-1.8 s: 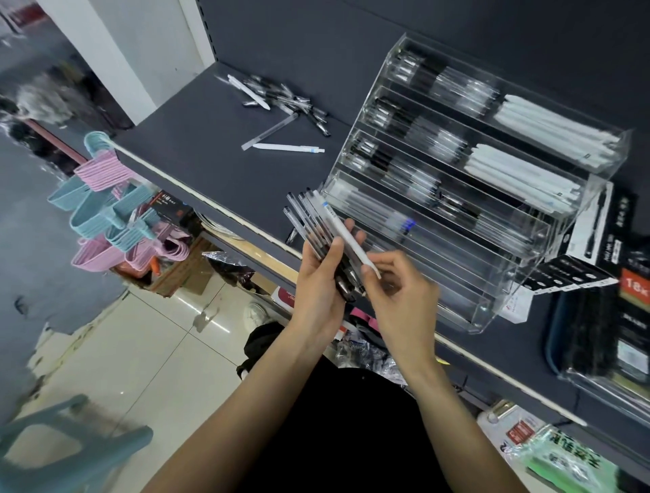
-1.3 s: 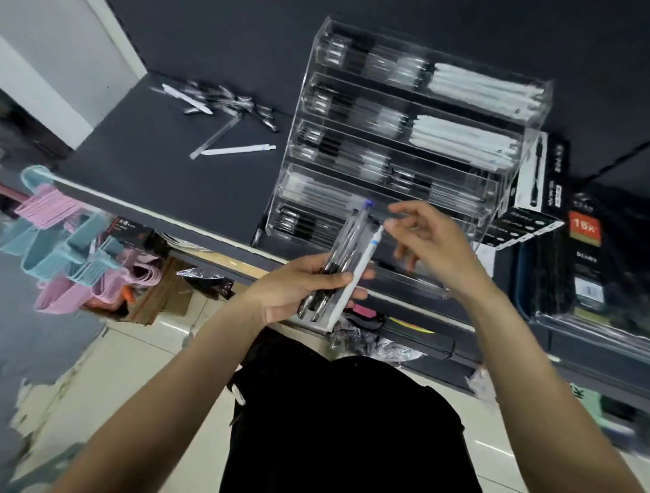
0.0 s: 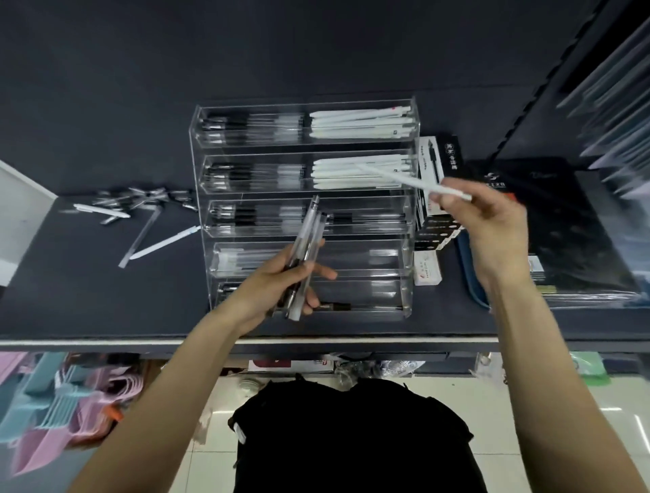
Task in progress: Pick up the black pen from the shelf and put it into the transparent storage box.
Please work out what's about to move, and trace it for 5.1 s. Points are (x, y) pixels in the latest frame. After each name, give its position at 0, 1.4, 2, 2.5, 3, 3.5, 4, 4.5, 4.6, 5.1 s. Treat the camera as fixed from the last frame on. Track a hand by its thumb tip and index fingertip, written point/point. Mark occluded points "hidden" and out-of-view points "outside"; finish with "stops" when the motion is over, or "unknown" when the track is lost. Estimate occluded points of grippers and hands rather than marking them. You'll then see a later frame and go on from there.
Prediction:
frosted clear pen: (307, 267) (324, 269) (255, 258) hidden hidden hidden hidden hidden hidden hidden
bunch of black pens: (299, 254) (293, 260) (185, 301) (274, 312) (335, 328) (298, 306) (317, 290) (320, 299) (295, 294) (274, 286)
black gel pen: hidden hidden hidden hidden hidden (362, 290) (350, 306) (347, 308) (347, 308) hidden
black gel pen: hidden hidden hidden hidden hidden hidden hidden hidden (350, 281) (350, 296)
left hand: (315, 262)/(328, 242) (307, 262)/(327, 256) (191, 297)/(210, 287) (277, 320)/(293, 319) (325, 338)/(336, 325) (283, 314)/(290, 299) (302, 298)/(311, 283) (308, 306)/(317, 288) (289, 301)/(296, 285) (263, 291)/(271, 280)
right hand: (440, 203)/(442, 186) (365, 259)/(361, 241) (293, 259)/(290, 256) (288, 299)/(277, 276) (367, 320)/(361, 315) (410, 302)/(393, 303) (390, 299)/(374, 296) (368, 295)/(363, 288) (387, 293)/(377, 287) (392, 290)/(372, 280)

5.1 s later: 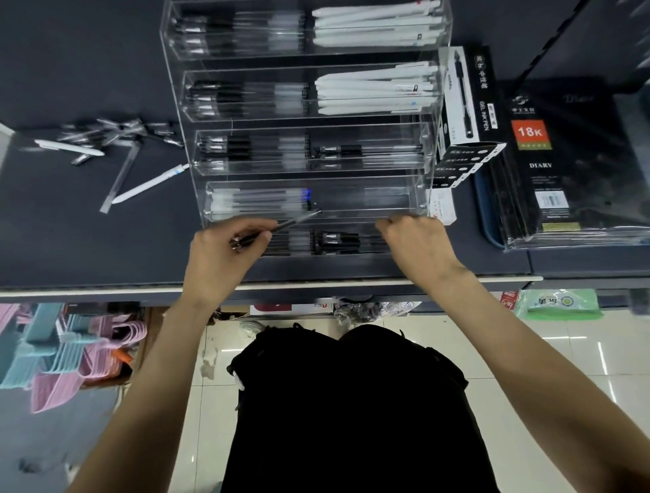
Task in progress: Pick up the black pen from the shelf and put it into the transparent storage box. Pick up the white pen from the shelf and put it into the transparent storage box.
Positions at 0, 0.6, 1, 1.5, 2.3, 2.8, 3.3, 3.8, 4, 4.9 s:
bunch of black pens: (276, 229) (366, 243) (357, 241) (357, 241) (357, 241) (357, 241) (357, 241) (357, 241) (357, 241) hidden
white pen with blue mark: (150, 184) (150, 184) (150, 184) (150, 184) (150, 184) (139, 186) (149, 190) (63, 222) (52, 229) (30, 224)
frosted clear pen: (120, 178) (120, 178) (120, 178) (120, 178) (120, 178) (139, 185) (149, 191) (66, 230) (41, 254) (23, 262)
black gel pen: hidden hidden hidden hidden hidden (165, 228) (158, 203) (75, 237) (61, 250) (46, 238)
left hand: (265, 234)/(274, 222) (357, 237)/(364, 233) (346, 238)/(352, 230) (320, 248)/(323, 234) (80, 209)/(72, 196) (136, 205)/(133, 188) (142, 216)/(135, 204) (66, 242)/(92, 234) (39, 241)/(79, 230) (16, 254)/(46, 226)
right hand: (404, 231)/(381, 221) (400, 266)/(381, 256) (402, 265)/(387, 254) (364, 256)/(364, 236) (155, 221)/(145, 196) (161, 213)/(173, 187) (156, 198)/(166, 170) (68, 181)/(65, 178) (42, 193)/(49, 191) (31, 190)/(26, 183)

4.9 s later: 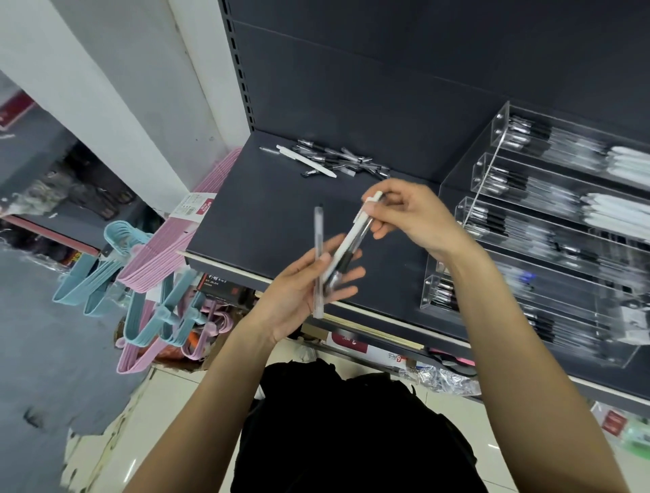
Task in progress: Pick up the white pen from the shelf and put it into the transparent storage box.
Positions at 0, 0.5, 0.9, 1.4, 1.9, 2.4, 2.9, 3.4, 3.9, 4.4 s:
white pen with blue mark: (351, 236) (320, 216) (307, 227) (268, 222) (317, 240) (375, 259) (442, 266) (467, 312) (462, 306) (504, 285)
frosted clear pen: (319, 261) (293, 244) (295, 235) (287, 254) (328, 252) (382, 255) (453, 270) (494, 268) (486, 272) hidden
black gel pen: (351, 249) (311, 217) (302, 236) (270, 233) (310, 243) (367, 261) (434, 277) (452, 317) (449, 312) (487, 291)
left hand: (331, 256)/(348, 238) (305, 232)/(294, 205) (307, 229)/(306, 209) (268, 226)/(264, 209) (311, 243)/(318, 225) (375, 259)/(379, 239) (451, 272)/(451, 257) (473, 311)/(464, 294) (469, 306)/(456, 290) (513, 295)/(508, 275)
right hand: (363, 209)/(361, 203) (344, 235)/(351, 231) (312, 266)/(328, 252) (319, 265)/(331, 254) (336, 230)/(335, 205) (364, 220)/(362, 205) (469, 291)/(473, 276) (527, 280)/(524, 275) (521, 282)/(512, 279) (522, 311)/(518, 297)

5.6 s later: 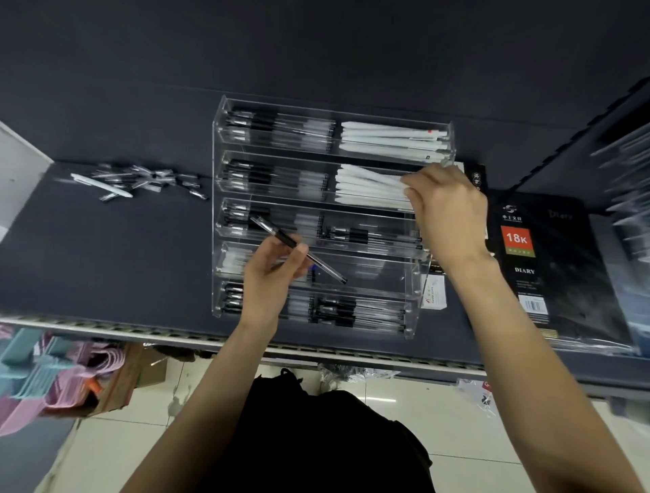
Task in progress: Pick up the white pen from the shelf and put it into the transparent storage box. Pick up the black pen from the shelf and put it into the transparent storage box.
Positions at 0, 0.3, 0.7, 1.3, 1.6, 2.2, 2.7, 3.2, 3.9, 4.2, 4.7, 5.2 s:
black gel pen: (299, 249) (301, 257) (296, 262) (294, 283) (355, 311) (352, 313) hidden hidden hidden hidden hidden hidden
white pen: (102, 185) (102, 185) (102, 185) (102, 185) (102, 185) (102, 185) (102, 185) (123, 200) (115, 226) (121, 222) (113, 210) (68, 235)
bunch of black pens: hidden hidden hidden hidden hidden hidden hidden hidden (181, 237) (174, 241) (146, 229) (79, 223)
pile of black pens: (148, 180) (148, 180) (148, 180) (148, 180) (148, 180) (148, 180) (148, 180) (153, 190) (135, 227) (140, 228) (129, 236) (129, 236)
left hand: (303, 246)/(302, 240) (304, 253)/(304, 246) (299, 260)/(299, 250) (302, 286)/(298, 280) (281, 299)/(279, 283) (264, 308)/(266, 294) (100, 243)/(80, 200) (117, 205)/(122, 178) (116, 245)/(121, 221) (121, 230)/(118, 228) (106, 219)/(111, 229) (70, 241)/(83, 246)
right hand: (415, 191)/(411, 187) (417, 204)/(402, 194) (421, 182)/(405, 172) (321, 304)/(319, 292) (385, 321)/(381, 316) (377, 320)/(377, 320) (151, 234)/(146, 199) (173, 200)/(187, 182) (171, 240)/(191, 239) (162, 245)/(179, 247) (133, 230)/(146, 234) (66, 227)/(70, 227)

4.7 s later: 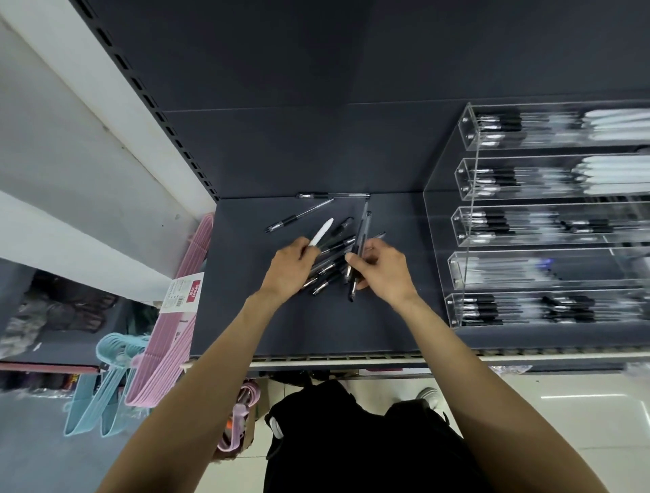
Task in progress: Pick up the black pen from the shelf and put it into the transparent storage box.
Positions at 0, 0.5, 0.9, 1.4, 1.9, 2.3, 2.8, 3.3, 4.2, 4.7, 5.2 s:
white pen: (317, 238) (316, 268) (300, 306) (324, 308) (334, 312) (319, 312) (306, 318) (317, 317) (574, 332) (562, 334) (591, 318)
bunch of black pens: (359, 252) (334, 253) (319, 279) (339, 296) (344, 303) (331, 307) (310, 308) (325, 304) (581, 321) (557, 320) (588, 307)
black gel pen: hidden hidden hidden hidden hidden (338, 273) (322, 283) (332, 296) (586, 312) (615, 265) hidden
left hand: (313, 248)/(315, 258) (321, 273)/(333, 277) (295, 293)/(312, 279) (327, 293)/(334, 276) (336, 296)/(343, 280) (322, 296)/(326, 282) (301, 302)/(300, 285) (331, 299)/(319, 278) (598, 317)/(594, 312) (567, 307)/(582, 307) (593, 293)/(634, 309)
right hand: (348, 255)/(356, 257) (324, 259)/(323, 258) (313, 291)/(315, 287) (336, 310)/(353, 303) (321, 296)/(321, 271) (304, 252)/(311, 247) (339, 270)/(353, 275) (351, 294)/(366, 305) (622, 336)/(619, 329) outside (646, 280)/(619, 270)

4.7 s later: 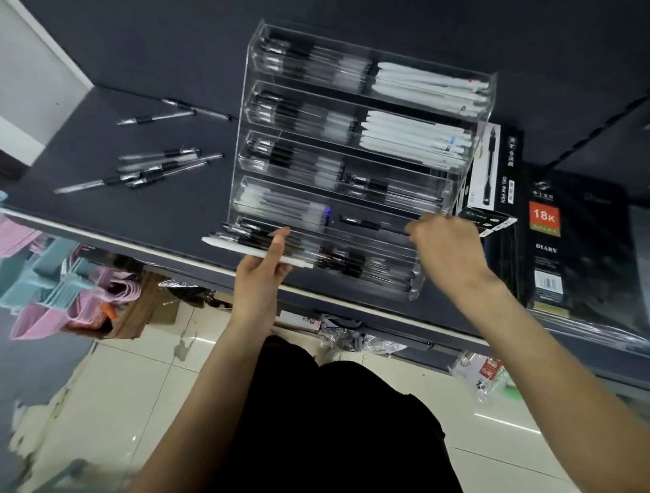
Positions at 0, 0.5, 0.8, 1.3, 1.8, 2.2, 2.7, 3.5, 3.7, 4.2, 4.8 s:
white pen: (258, 252) (277, 240) (299, 233) (284, 238) (296, 235) (293, 233) (278, 231) (419, 131) (415, 133) (414, 134) hidden
bunch of black pens: (266, 242) (286, 234) (304, 230) (288, 232) (301, 229) (379, 206) (375, 229) (381, 229) (381, 229) (381, 229) hidden
black gel pen: hidden hidden (329, 218) (370, 232) (368, 233) (367, 235) hidden hidden hidden hidden hidden
left hand: (281, 235)/(295, 238) (304, 227)/(319, 245) (324, 226)/(332, 221) (304, 229)/(295, 220) (317, 228)/(306, 217) (309, 227)/(304, 216) (288, 222)/(284, 217) (351, 120)/(349, 96) (356, 126)/(354, 108) (362, 135)/(364, 122) (205, 171)/(211, 161)
right hand: (433, 235)/(415, 235) (353, 228)/(346, 218) (346, 237)/(342, 223) (405, 234)/(387, 226) (325, 245)/(326, 233) (401, 227)/(398, 219) (423, 232)/(401, 220) (444, 145)/(447, 137) (440, 144)/(442, 136) (451, 162)/(444, 151) (353, 162)/(341, 148)

